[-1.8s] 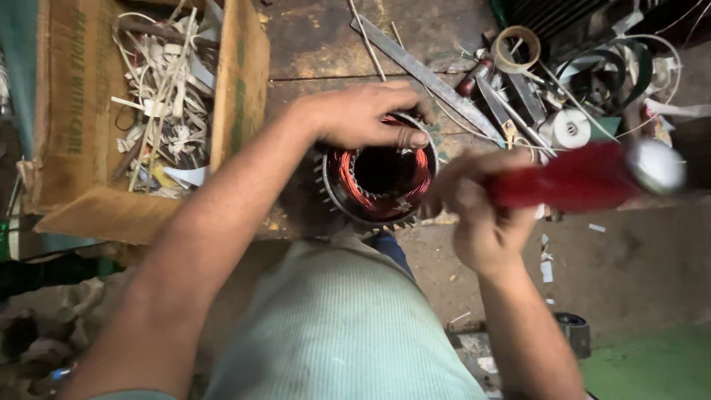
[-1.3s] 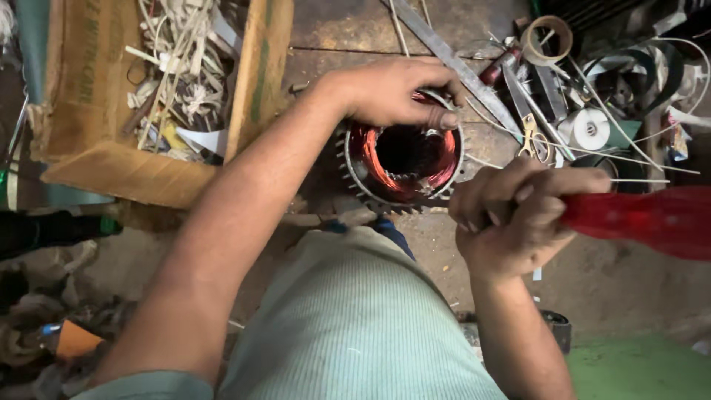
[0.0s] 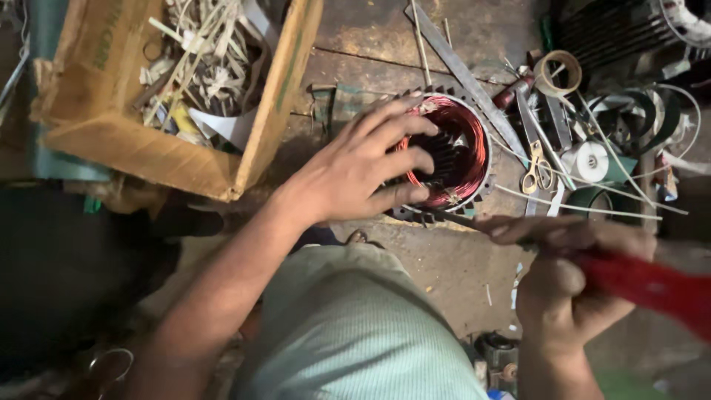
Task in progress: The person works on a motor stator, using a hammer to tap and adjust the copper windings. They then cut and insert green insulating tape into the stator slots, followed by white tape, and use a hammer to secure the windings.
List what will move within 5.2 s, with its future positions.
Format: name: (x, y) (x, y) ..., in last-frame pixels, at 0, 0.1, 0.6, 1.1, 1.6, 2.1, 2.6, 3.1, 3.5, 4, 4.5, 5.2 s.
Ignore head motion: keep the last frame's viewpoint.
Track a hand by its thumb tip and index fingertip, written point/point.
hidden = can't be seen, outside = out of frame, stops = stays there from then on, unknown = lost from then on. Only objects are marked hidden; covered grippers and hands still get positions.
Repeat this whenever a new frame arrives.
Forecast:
long red-handled screwdriver: (578, 261) (572, 291) (527, 342) (525, 320) (574, 296) (483, 331) (576, 299) (513, 288) (500, 308) (594, 296) (571, 319) (598, 153)
left hand: (423, 193)/(418, 166) (414, 205)/(415, 172) (418, 192)/(415, 167) (433, 187)/(410, 163) (428, 174)/(417, 158) (424, 167)/(414, 150) (418, 167)/(411, 152) (423, 175)/(407, 163) (420, 177)/(410, 165) (436, 220)/(416, 175) (436, 212)/(400, 181) (434, 213)/(404, 182)
right hand: (564, 279)/(565, 246) (563, 311)/(561, 276) (536, 334)/(545, 330) (553, 334)/(540, 322) (554, 269)/(568, 263) (490, 341)/(501, 330) (578, 281)/(570, 270) (538, 295)/(533, 282) (490, 300)/(482, 283) (580, 281)/(556, 274) (585, 316)/(564, 308) (554, 130)/(552, 158)

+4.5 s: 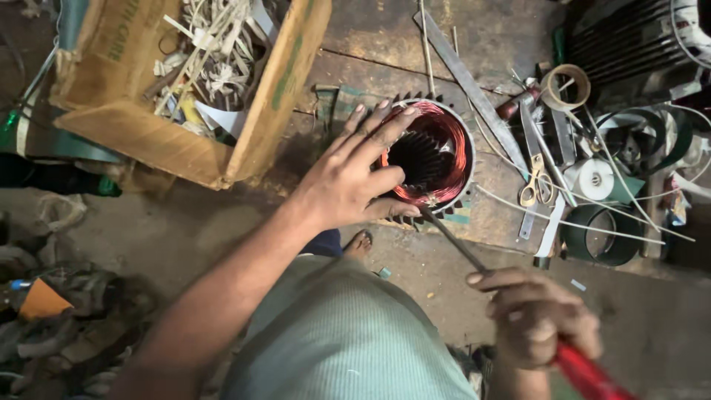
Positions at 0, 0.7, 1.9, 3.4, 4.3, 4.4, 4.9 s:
long red-handled screwdriver: (533, 322) (568, 162) (504, 179) (533, 178) (616, 188) (588, 146) (535, 92)
left hand: (416, 210)/(385, 178) (414, 211)/(388, 179) (413, 209)/(394, 179) (459, 91)/(460, 88) (407, 198)/(413, 185) (405, 201)/(415, 182) (397, 193)/(411, 168)
right hand: (544, 320)/(530, 312) (527, 137)/(525, 164) (457, 139)/(468, 183) (487, 140)/(494, 187) (576, 149)/(568, 194) (542, 113)/(562, 147) (487, 101)/(497, 116)

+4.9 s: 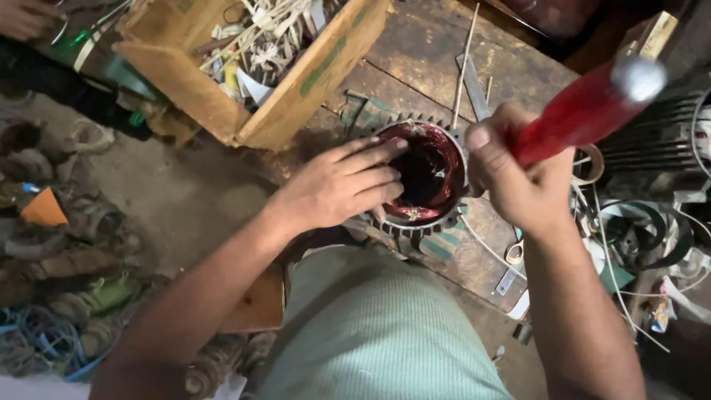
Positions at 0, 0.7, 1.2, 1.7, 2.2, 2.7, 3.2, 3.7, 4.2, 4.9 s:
finned motor stator with copper windings: (418, 176) (414, 175) (415, 171) (410, 167) (408, 164) (409, 164) (410, 162) (411, 167) (412, 164) (397, 163)
long red-handled screwdriver: (522, 147) (567, 185) (585, 142) (535, 117) (494, 21) (541, 81) (550, 139) (506, 188) (532, 169) (449, 128)
left hand: (380, 205)/(400, 186) (382, 204)/(397, 188) (408, 166)/(394, 123) (402, 180)/(395, 133) (403, 185)/(398, 140) (404, 190)/(401, 144) (400, 188)/(398, 144) (401, 189)/(389, 156) (407, 181)/(391, 147) (408, 179)/(373, 140)
right hand: (477, 141)/(485, 159) (553, 192)/(538, 201) (703, 222)/(663, 171) (608, 108)/(592, 132) outside/(525, 14) (636, 28)/(551, 88) (659, 117)/(574, 139) (589, 186)/(539, 188) (598, 173)/(562, 182) (459, 132)/(449, 161)

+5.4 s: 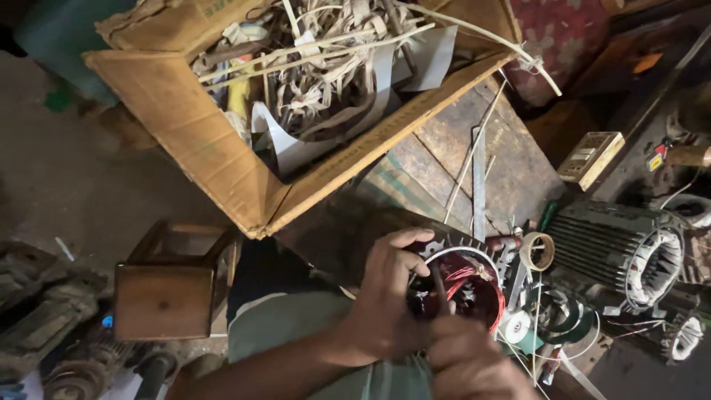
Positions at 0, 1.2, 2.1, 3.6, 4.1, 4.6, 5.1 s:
finned motor stator with copper windings: (448, 283) (444, 286) (450, 286) (451, 294) (443, 292) stops
long red-handled screwdriver: (458, 350) (540, 267) (457, 384) (606, 208) (560, 342) (488, 351) (566, 342)
left hand: (447, 306)/(422, 266) (445, 302)/(420, 260) (453, 313)/(418, 247) (439, 278)/(447, 248) (434, 279)/(437, 257) (431, 292)/(437, 275) (430, 288)/(434, 266)
right hand: outside/(456, 389) (615, 290)/(530, 274) outside (663, 213)/(589, 237) (600, 322)/(549, 333) (512, 313)/(530, 342) (577, 315)/(586, 336)

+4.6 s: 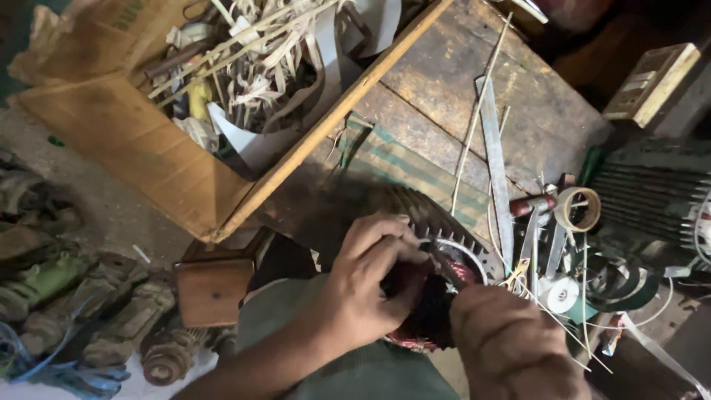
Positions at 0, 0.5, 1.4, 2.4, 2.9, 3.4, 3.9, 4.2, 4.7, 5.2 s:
finned motor stator with copper windings: (428, 278) (431, 275) (438, 281) (448, 316) (459, 307) (459, 307) (433, 284) (425, 274) (418, 270) (420, 271)
long red-handled screwdriver: (494, 333) (587, 322) (641, 309) (481, 217) stops
left hand: (417, 276)/(417, 258) (417, 271)/(415, 248) (415, 300)/(431, 256) (408, 311)/(402, 210) (448, 277)/(462, 186) (406, 264)/(403, 234) (362, 266)/(362, 246) (358, 263)/(356, 241) (366, 272)/(362, 252) (376, 268)/(373, 253)
right hand: (521, 290)/(543, 322) (601, 289)/(614, 313) outside/(709, 316) (630, 253)/(675, 146) (699, 252)/outside (543, 277)/(545, 251) (471, 300)/(477, 287) (465, 298)/(466, 284) (452, 299)/(447, 282) (448, 302)/(445, 284)

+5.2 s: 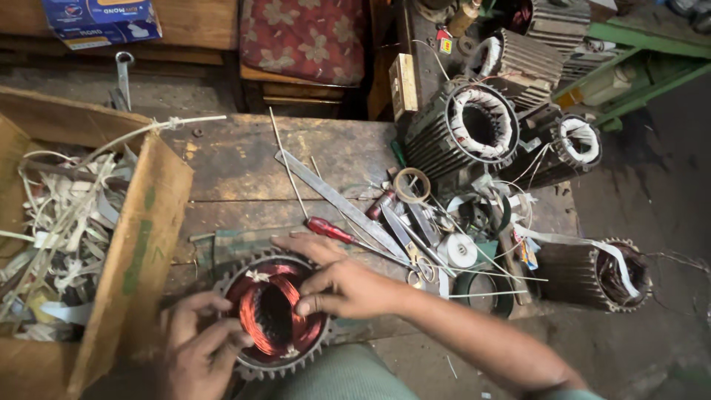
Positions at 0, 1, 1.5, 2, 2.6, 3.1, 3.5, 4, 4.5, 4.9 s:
finned motor stator with copper windings: (273, 313) (277, 303) stops
curled green insulating strip: (483, 296) (483, 296) (485, 324) (415, 368) (334, 285) (315, 258) (339, 298) (398, 313) (469, 329) (476, 303)
left hand: (252, 336)/(244, 327) (234, 326)/(240, 307) (248, 396)/(227, 388) outside/(414, 391) (234, 372)/(248, 350) (220, 336)/(237, 322) outside/(280, 385) (356, 373)/(347, 353) (370, 338)/(359, 308) (406, 326)/(388, 295)
right hand: (303, 321)/(301, 310) (394, 285)/(403, 263) (493, 329)/(494, 312) (469, 387)/(463, 370) (361, 334)/(344, 326) (336, 303)/(318, 298) (350, 340)/(357, 345) (371, 379)/(391, 346) (433, 331)/(452, 314) (436, 312)/(449, 301)

